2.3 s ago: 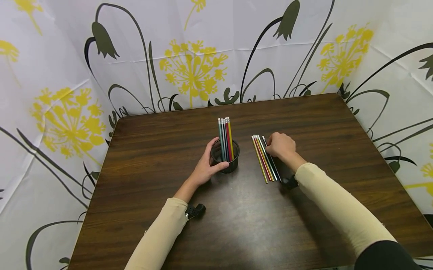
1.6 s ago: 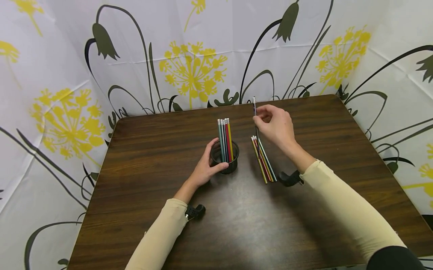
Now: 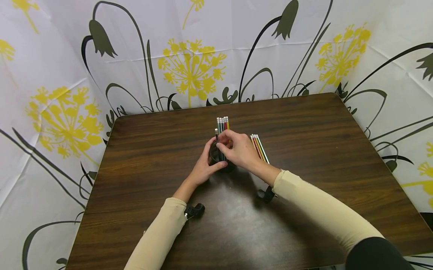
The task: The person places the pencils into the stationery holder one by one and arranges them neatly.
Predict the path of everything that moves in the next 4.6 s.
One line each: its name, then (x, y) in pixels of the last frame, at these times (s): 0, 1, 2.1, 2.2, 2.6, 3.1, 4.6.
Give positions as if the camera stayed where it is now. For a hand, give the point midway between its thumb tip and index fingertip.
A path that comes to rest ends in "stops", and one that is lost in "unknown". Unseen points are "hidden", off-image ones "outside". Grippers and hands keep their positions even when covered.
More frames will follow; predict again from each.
teal pencil: (266, 157) (266, 157) (266, 157) (266, 157) (266, 157) (266, 156) (240, 125)
right hand: (210, 142) (210, 134) (212, 134) (217, 130) (246, 130) (253, 145) (233, 113)

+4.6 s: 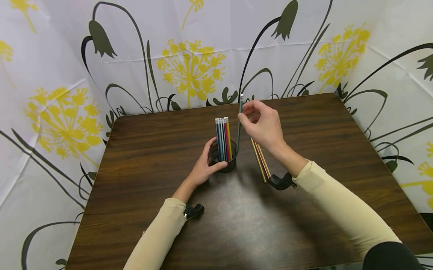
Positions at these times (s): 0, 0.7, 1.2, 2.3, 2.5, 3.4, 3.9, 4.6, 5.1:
teal pencil: (239, 125) (229, 140) stops
yellow pencil: (263, 158) (263, 158) hidden hidden hidden (263, 158) (265, 159) (267, 149) (242, 126)
right hand: (232, 114) (222, 131) (221, 134) (220, 132) (220, 131) (252, 145) (252, 146) (254, 134) (232, 113)

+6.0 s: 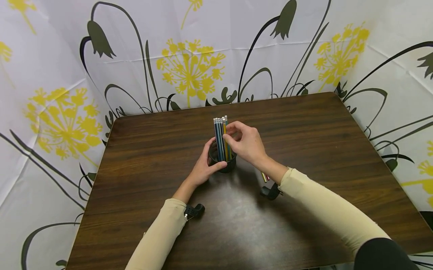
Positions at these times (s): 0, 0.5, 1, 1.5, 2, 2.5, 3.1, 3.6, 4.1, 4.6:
red pencil: (260, 157) (260, 157) (260, 157) (260, 157) (260, 157) (260, 157) (260, 157) (263, 159) (260, 144) (239, 121)
right hand: (217, 133) (216, 135) (217, 132) (217, 132) (217, 133) (227, 127) (247, 144) (249, 149) (248, 132) (231, 113)

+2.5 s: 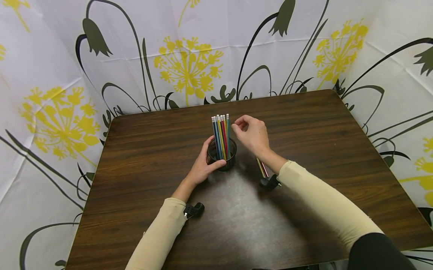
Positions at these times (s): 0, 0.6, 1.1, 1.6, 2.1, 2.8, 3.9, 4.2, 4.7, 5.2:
red pencil: (263, 167) (259, 155) (262, 157) (259, 142) (238, 120) (223, 142) (221, 140) stops
right hand: (226, 126) (246, 142) (248, 147) (247, 131) (230, 112) (213, 133) (211, 133) (212, 133) (212, 135) (218, 130)

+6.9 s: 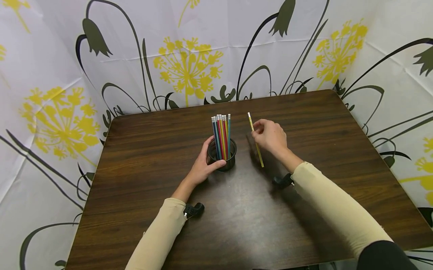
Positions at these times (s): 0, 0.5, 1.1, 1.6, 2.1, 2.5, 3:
yellow pencil: (256, 140) (243, 117) (223, 136) (219, 144) stops
right hand: (244, 129) (234, 109) (213, 128) (209, 136) stops

